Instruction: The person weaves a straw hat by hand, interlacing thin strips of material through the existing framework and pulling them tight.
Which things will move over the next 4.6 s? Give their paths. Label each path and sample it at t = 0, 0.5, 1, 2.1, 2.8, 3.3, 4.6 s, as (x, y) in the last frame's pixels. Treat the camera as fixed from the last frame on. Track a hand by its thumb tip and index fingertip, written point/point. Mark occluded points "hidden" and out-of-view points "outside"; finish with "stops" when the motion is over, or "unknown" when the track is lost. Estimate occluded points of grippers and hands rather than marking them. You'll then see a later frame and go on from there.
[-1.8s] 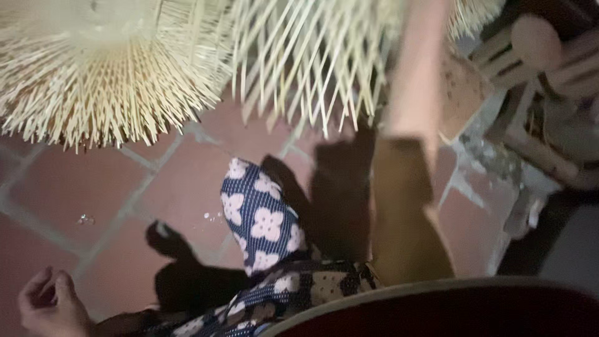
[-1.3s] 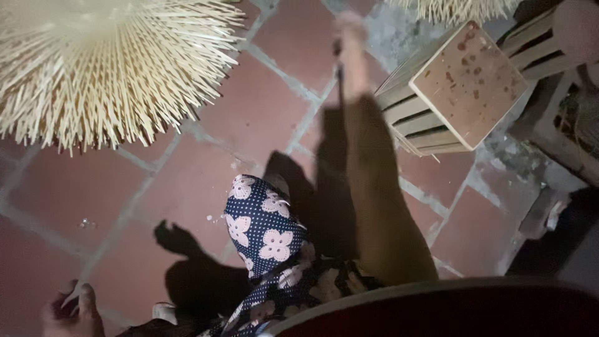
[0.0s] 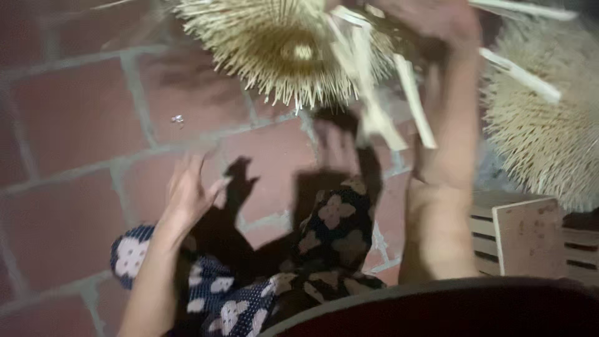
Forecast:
partly woven straw hat with long loose strips: hidden (266, 187) (269, 177) (273, 176) (289, 186) (285, 187) (279, 185)
left hand: (227, 183)/(208, 154) (260, 141)/(242, 140) (240, 135)/(230, 122) (253, 178)/(231, 146) (302, 172)/(282, 138) (286, 164)/(278, 145) (257, 214)/(259, 211)

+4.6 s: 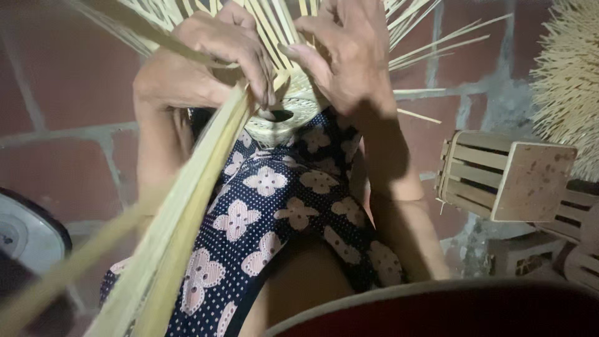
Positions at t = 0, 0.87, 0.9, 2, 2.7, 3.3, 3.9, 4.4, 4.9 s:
partly woven straw hat with long loose strips: (285, 70) (279, 78) (279, 77) (281, 81) (272, 81) (272, 77) (268, 77) (273, 76) (268, 73)
left hand: (253, 105)/(255, 101) (270, 75)/(268, 65) (267, 76)/(269, 65) (274, 76)/(275, 62) (259, 74)/(262, 50) (260, 57)/(251, 40) (259, 48)/(257, 31) (259, 57)/(255, 50) (252, 20)/outside
right hand: (287, 50)/(297, 30) (320, 22)/(321, 13) (321, 23)/(321, 13) (288, 35)/(282, 24) (282, 35)/(281, 19) (282, 35)/(279, 8) (282, 32)/(287, 29) (262, 33)/(265, 10) (294, 49)/(299, 40)

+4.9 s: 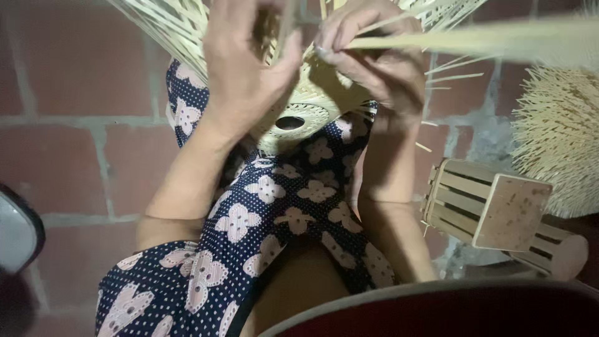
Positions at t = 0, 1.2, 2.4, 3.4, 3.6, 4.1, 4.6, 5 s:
partly woven straw hat with long loose strips: (304, 80) (298, 80) (294, 78) (281, 74) (283, 73) (289, 73) (300, 71) (308, 70)
left hand: (295, 28)/(282, 6) (281, 60)/(279, 47) (280, 44)/(269, 28) (273, 36)/(262, 10) (271, 29)/(258, 5) (279, 25)/(267, 7) (288, 27)/(282, 16) (294, 38)/(301, 16)
right hand: (334, 60)/(339, 53) (288, 33)/(297, 30) (312, 46)/(324, 44) (306, 37)/(301, 9) (320, 37)/(308, 28) (311, 28)/(309, 11) (333, 31)/(337, 24) (316, 26)/(321, 20)

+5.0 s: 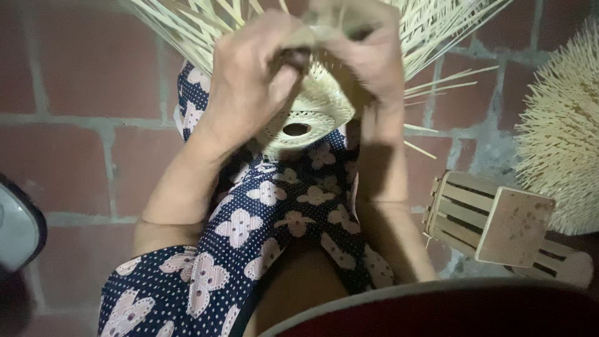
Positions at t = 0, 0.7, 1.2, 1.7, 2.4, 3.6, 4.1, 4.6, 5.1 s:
left hand: (298, 48)/(305, 28) (322, 48)/(318, 26) (329, 52)/(333, 30) (319, 43)/(320, 17) (303, 38)/(301, 17) (314, 53)/(310, 35) (334, 75)/(322, 59) (309, 45)/(303, 44) (323, 61)/(307, 49)
right hand: (319, 38)/(324, 32) (344, 55)/(354, 35) (361, 52)/(368, 44) (360, 44)/(367, 38) (367, 41)/(371, 41) (344, 34)/(346, 25) (311, 22)/(316, 7) (319, 20)/(328, 9) (306, 20)/(310, 1)

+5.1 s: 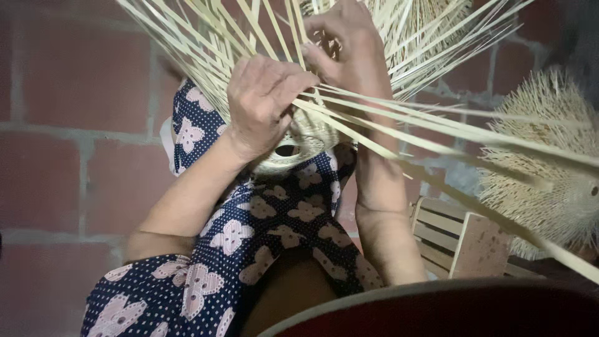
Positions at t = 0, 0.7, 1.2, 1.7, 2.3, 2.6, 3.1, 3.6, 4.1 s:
partly woven straw hat with long loose strips: (304, 98) (300, 92) (290, 92) (319, 44) (318, 92) (315, 95) (324, 97) (328, 103) (329, 102)
left hand: (326, 86)/(313, 75) (305, 63)/(300, 65) (270, 74)/(258, 53) (232, 9)/outside (316, 77)/(307, 45) (321, 80)/(317, 52) (339, 91)/(336, 63) (320, 98)/(331, 82) (338, 89)/(330, 86)
right hand: (311, 53)/(315, 38) (300, 46)/(309, 17) (299, 38)/(301, 22) (393, 16)/(386, 20) (382, 43)/(378, 37) (370, 48)/(367, 43) (363, 54)/(367, 46) (361, 66)/(369, 51) (339, 73)/(353, 55)

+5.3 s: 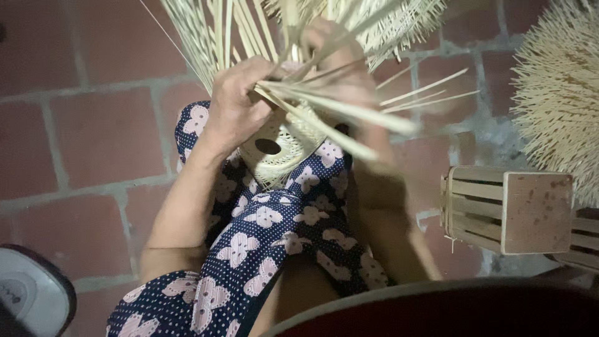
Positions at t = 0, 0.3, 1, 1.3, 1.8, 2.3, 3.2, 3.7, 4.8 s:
partly woven straw hat with long loose strips: (288, 101) (286, 102) (282, 99) (281, 95) (278, 100) (282, 95) (276, 93) (274, 96) (270, 89)
left hand: (287, 87)/(283, 85) (286, 80)/(286, 73) (279, 87)/(270, 77) (280, 84)/(279, 79) (285, 84)/(278, 78) (266, 74)/(255, 52) (273, 80)/(254, 46) (271, 78)/(260, 65) (262, 79)/(260, 74)
right hand: (305, 77)/(310, 72) (334, 79)/(325, 73) (295, 65)/(305, 47) (293, 46)/(287, 36) (311, 77)/(308, 67) (304, 35)/(318, 8) (306, 59)/(310, 23) (308, 77)/(307, 62) (275, 36)/(281, 39)

